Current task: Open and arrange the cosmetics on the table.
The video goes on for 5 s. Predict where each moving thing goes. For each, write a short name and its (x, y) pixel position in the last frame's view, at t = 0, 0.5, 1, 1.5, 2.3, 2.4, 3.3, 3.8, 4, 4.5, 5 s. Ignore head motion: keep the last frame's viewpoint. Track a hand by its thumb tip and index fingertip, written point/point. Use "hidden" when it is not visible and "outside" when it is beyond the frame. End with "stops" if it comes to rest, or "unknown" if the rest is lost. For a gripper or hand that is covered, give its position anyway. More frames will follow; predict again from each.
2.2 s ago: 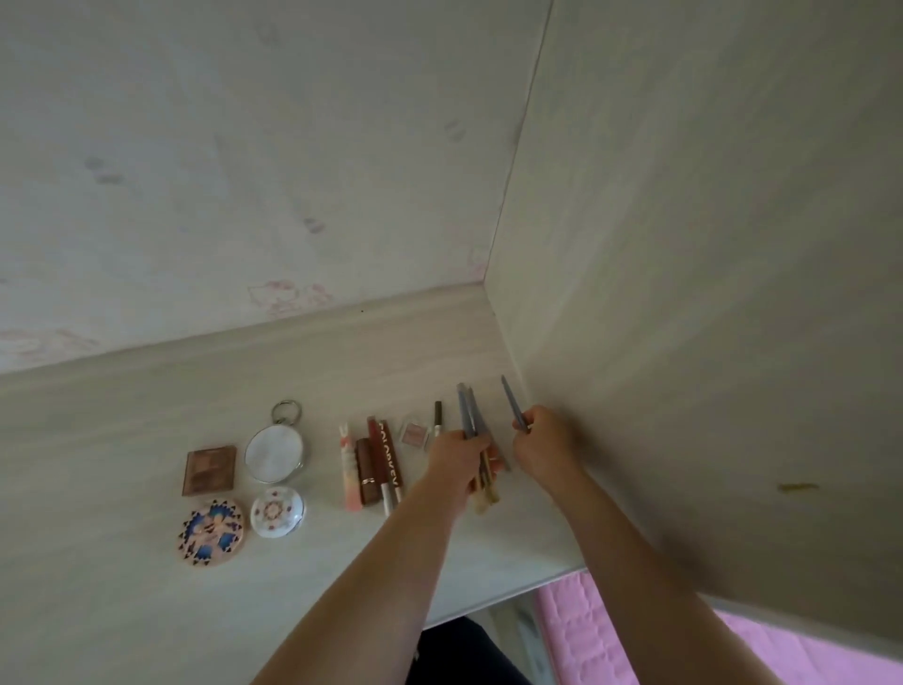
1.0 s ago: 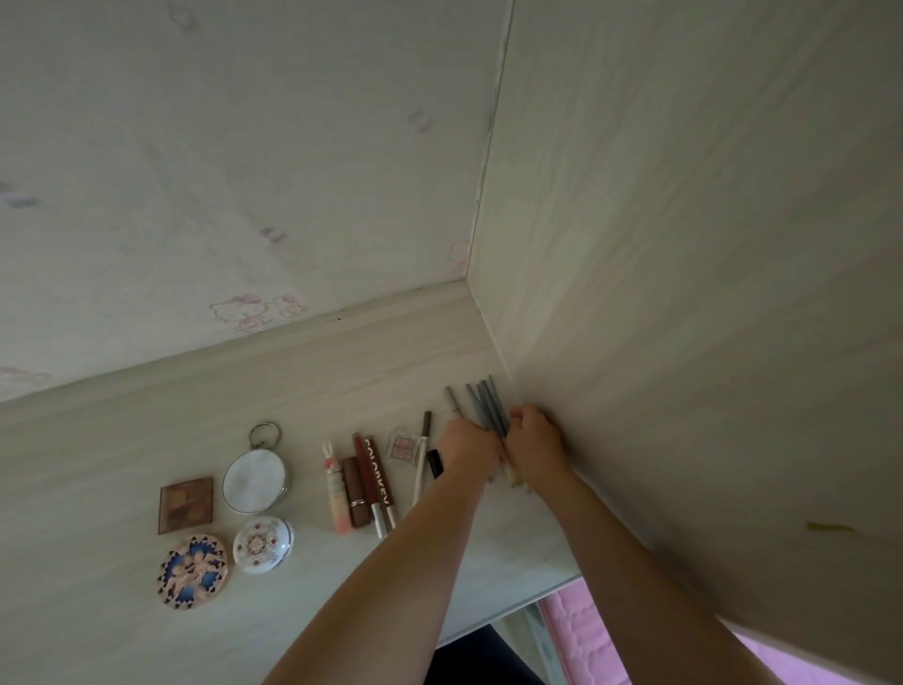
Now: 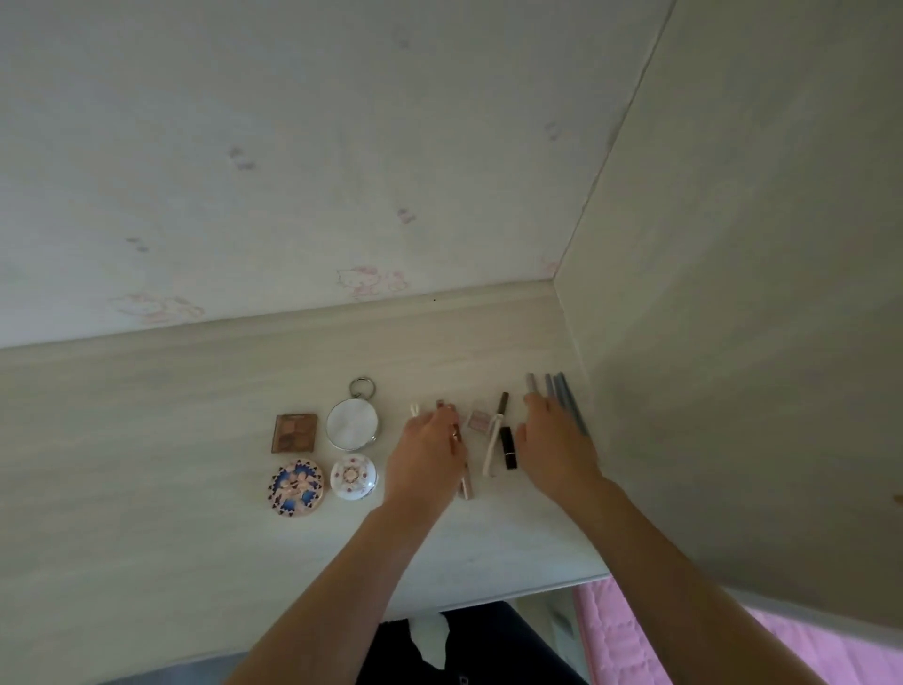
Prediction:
round silver compact with ring: (353, 424) (353, 424) (353, 424) (351, 424) (334, 400) (315, 402) (16, 503) outside (14, 494) (89, 466) (58, 527)
left hand: (445, 432)/(459, 425) (291, 477)/(302, 458) (276, 468)/(287, 447) (328, 436)/(340, 394) (315, 430)/(324, 373) (298, 433)/(305, 374) outside/(1, 479) outside outside/(16, 466) (92, 498)/(85, 447) (69, 556)/(50, 502)
right hand: (519, 419)/(526, 396) (385, 471)/(391, 436) (331, 478)/(353, 453) (334, 445)/(378, 417) (323, 424)/(364, 382) (303, 428)/(345, 370) (11, 498)/(75, 457) outside outside/(11, 456) (71, 492)/(61, 439) (52, 550)/(18, 500)

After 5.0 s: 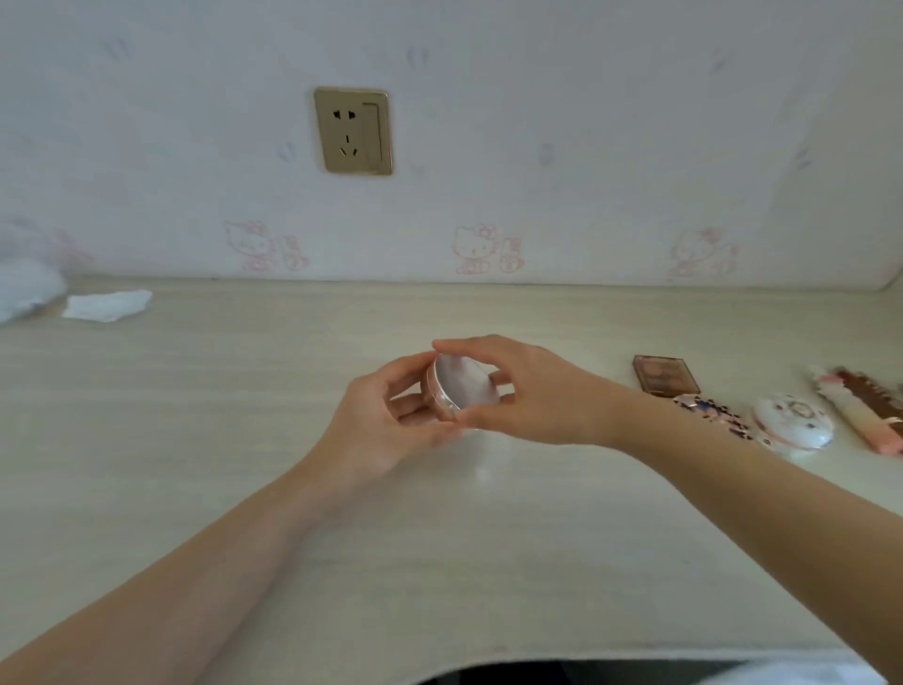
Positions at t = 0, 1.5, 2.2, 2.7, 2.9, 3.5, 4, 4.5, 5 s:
round silver compact with ring: (459, 387) (456, 402) (450, 394) (440, 394) (432, 397) (431, 399) (437, 382) (441, 385) (437, 405)
left hand: (464, 430)/(450, 357) (449, 451)/(440, 380) (447, 439)/(435, 370) (447, 434)/(432, 368) (441, 440)/(429, 372) (433, 445)/(422, 375) (431, 425)/(416, 360) (431, 426)/(418, 358) (436, 453)/(425, 389)
right hand: (452, 413)/(428, 339) (460, 435)/(427, 359) (458, 377)/(433, 353) (434, 359)/(422, 345) (434, 346)/(424, 353) (433, 333)/(421, 337) (476, 295)/(437, 341) (468, 276)/(433, 322) (455, 320)/(454, 368)

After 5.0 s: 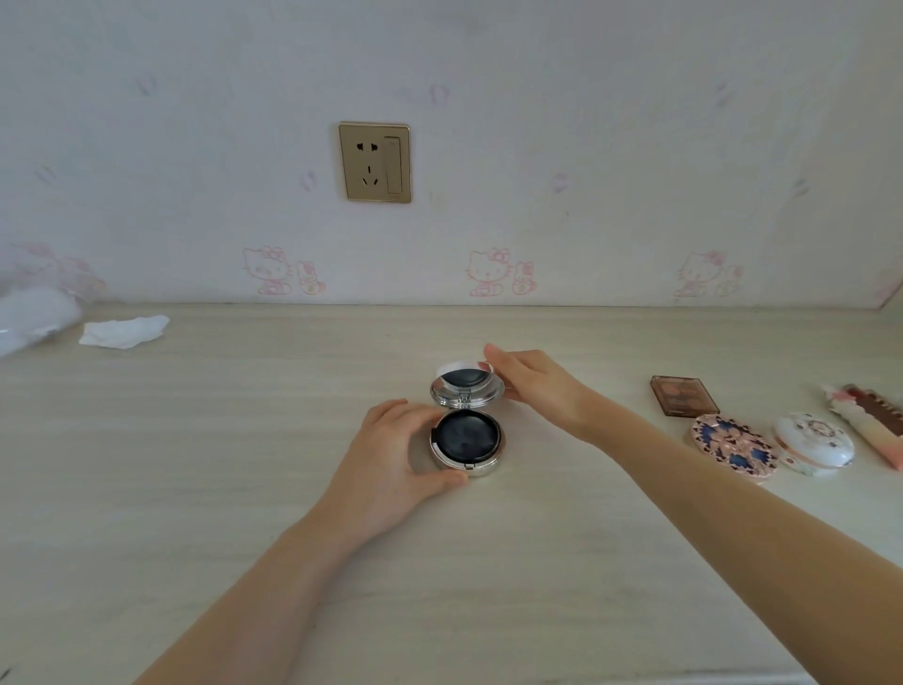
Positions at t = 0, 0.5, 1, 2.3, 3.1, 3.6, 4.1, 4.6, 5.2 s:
round silver compact with ring: (466, 429) (464, 431) (462, 430) (444, 371) (411, 344) stops
left hand: (467, 478)/(453, 413) (469, 464)/(455, 411) (474, 472)/(457, 415) (434, 401)/(439, 364) (399, 373)/(407, 340) (398, 370)/(402, 338) (559, 415)/(568, 389) (744, 479)/(719, 421) (724, 465)/(699, 393)
right hand: (482, 346)/(478, 392) (489, 380)/(472, 385) (490, 403)/(477, 364) (451, 394)/(447, 358) (418, 362)/(418, 331) (437, 365)/(443, 320) (640, 405)/(629, 360) (751, 484)/(735, 411) (728, 459)/(711, 398)

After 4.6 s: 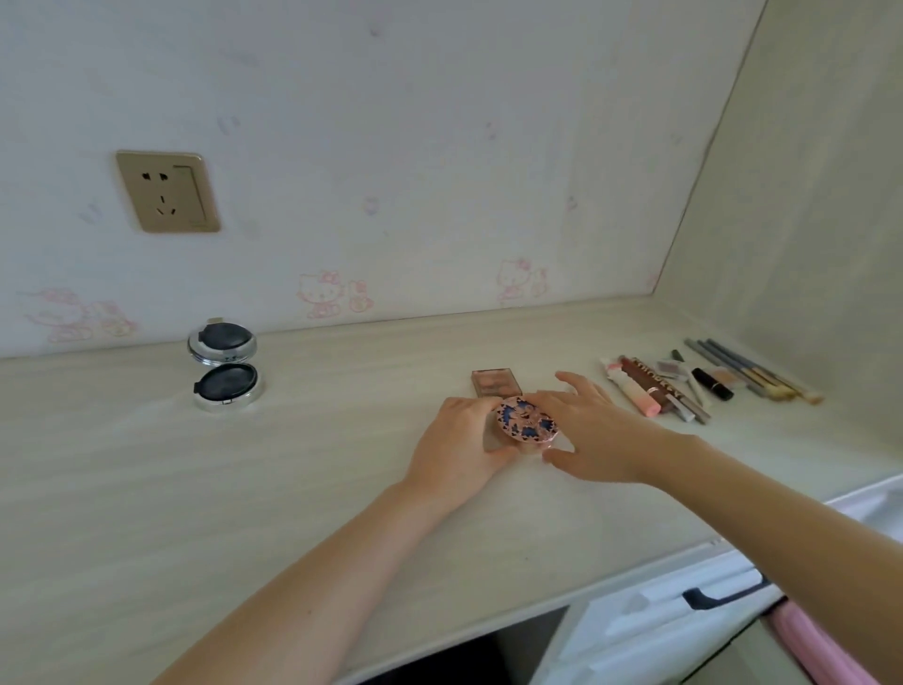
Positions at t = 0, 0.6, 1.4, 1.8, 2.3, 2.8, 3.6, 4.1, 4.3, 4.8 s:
rose-gold compact with blue pattern: (525, 422) (504, 408) (317, 432) (294, 435) (297, 437) (291, 433) (312, 436) (317, 452) stops
left hand: (529, 446)/(513, 401) (508, 437)/(484, 379) (290, 435)/(308, 401) (270, 443)/(288, 402) (276, 445)/(294, 403) (263, 433)/(295, 401) (314, 477)/(293, 417) (318, 493)/(295, 443) stops
right hand: (541, 449)/(528, 391) (513, 432)/(503, 382) (309, 462)/(320, 413) (263, 475)/(269, 388) (274, 472)/(280, 434) (308, 401)/(283, 384) (319, 375)/(302, 384) (312, 388)/(302, 404) stops

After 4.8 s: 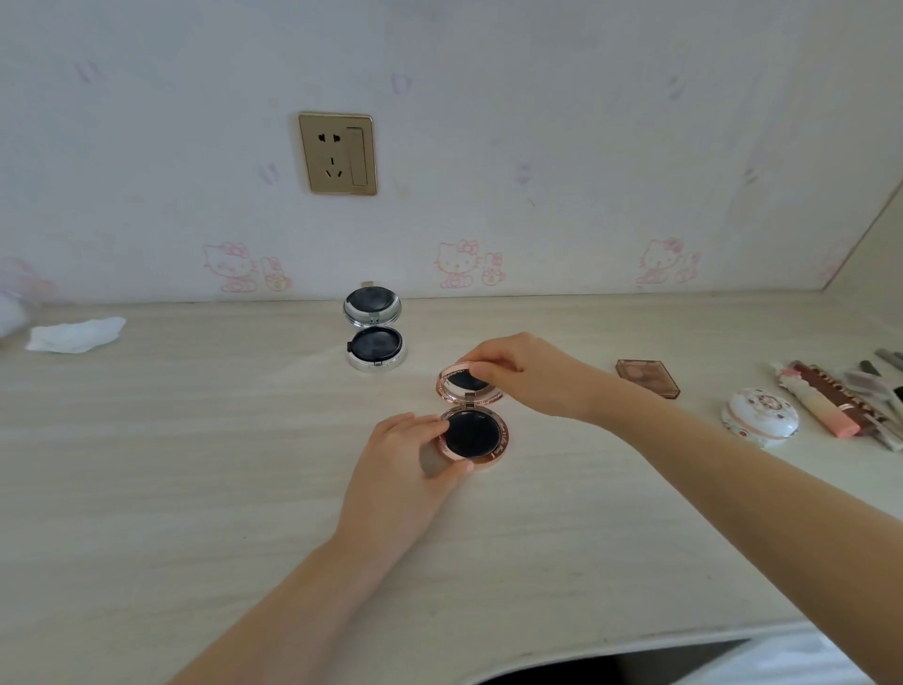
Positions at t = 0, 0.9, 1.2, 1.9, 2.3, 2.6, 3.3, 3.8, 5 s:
rose-gold compact with blue pattern: (473, 427) (473, 420) (466, 383) (447, 344) stops
small white patterned compact: (761, 417) (761, 417) (761, 417) (761, 417) (761, 417) (761, 417) (763, 414) (765, 412) (642, 382)
left hand: (467, 462)/(449, 416) (469, 457)/(462, 421) (463, 406)/(458, 391) (424, 390)/(428, 381) (428, 385)/(425, 377) (437, 389)/(438, 360) (649, 423)/(649, 396) (757, 434)/(734, 388) (672, 414)/(628, 365)
right hand: (472, 364)/(455, 370) (475, 447)/(483, 399) (476, 406)/(470, 373) (454, 363)/(454, 338) (455, 361)/(456, 333) (472, 363)/(470, 329) (711, 403)/(700, 359) (774, 424)/(772, 378) (664, 388)/(650, 354)

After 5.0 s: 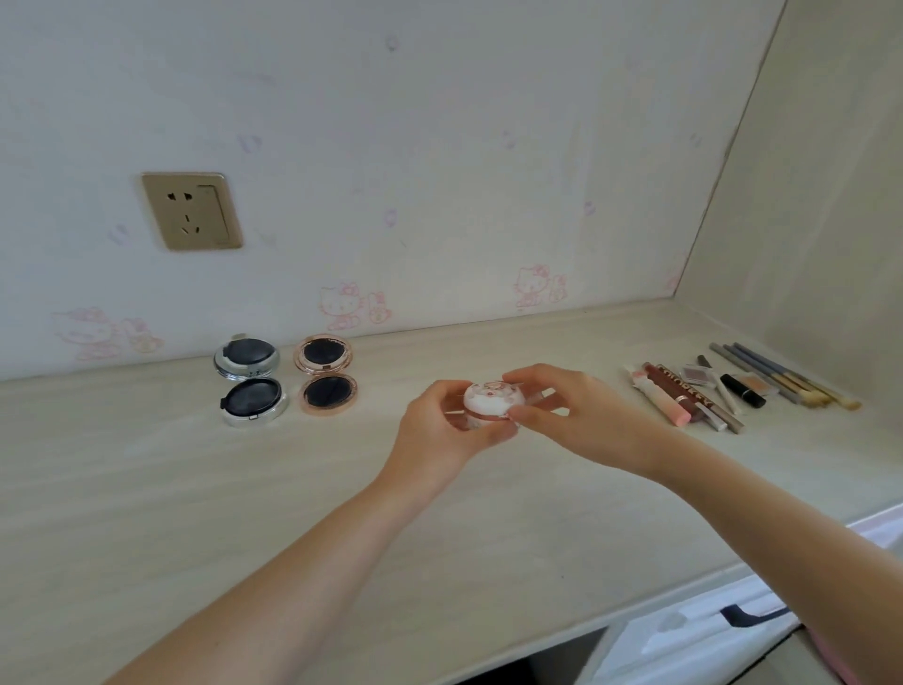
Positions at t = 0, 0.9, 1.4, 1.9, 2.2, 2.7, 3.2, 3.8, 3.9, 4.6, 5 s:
small white patterned compact: (492, 403) (337, 471) (333, 484) (332, 478) (340, 474) (346, 470) (350, 467) (348, 468) (347, 469) (350, 466) (383, 442)
left hand: (517, 429)/(482, 388) (348, 513)/(333, 456) (347, 528)/(339, 468) (350, 521)/(321, 436) (351, 513)/(315, 440) (351, 507)/(329, 464) (351, 502)/(335, 461) (352, 504)/(332, 460) (351, 505)/(330, 455) (348, 498)/(340, 460) (385, 467)/(373, 437)
right hand: (508, 406)/(500, 375) (336, 495)/(317, 444) (357, 487)/(316, 456) (329, 478)/(323, 468) (337, 452)/(330, 439) (345, 418)/(353, 430) (341, 409)/(333, 418) (339, 421)/(336, 394) (355, 417)/(356, 385) (353, 492)/(362, 448) (387, 466)/(391, 428)

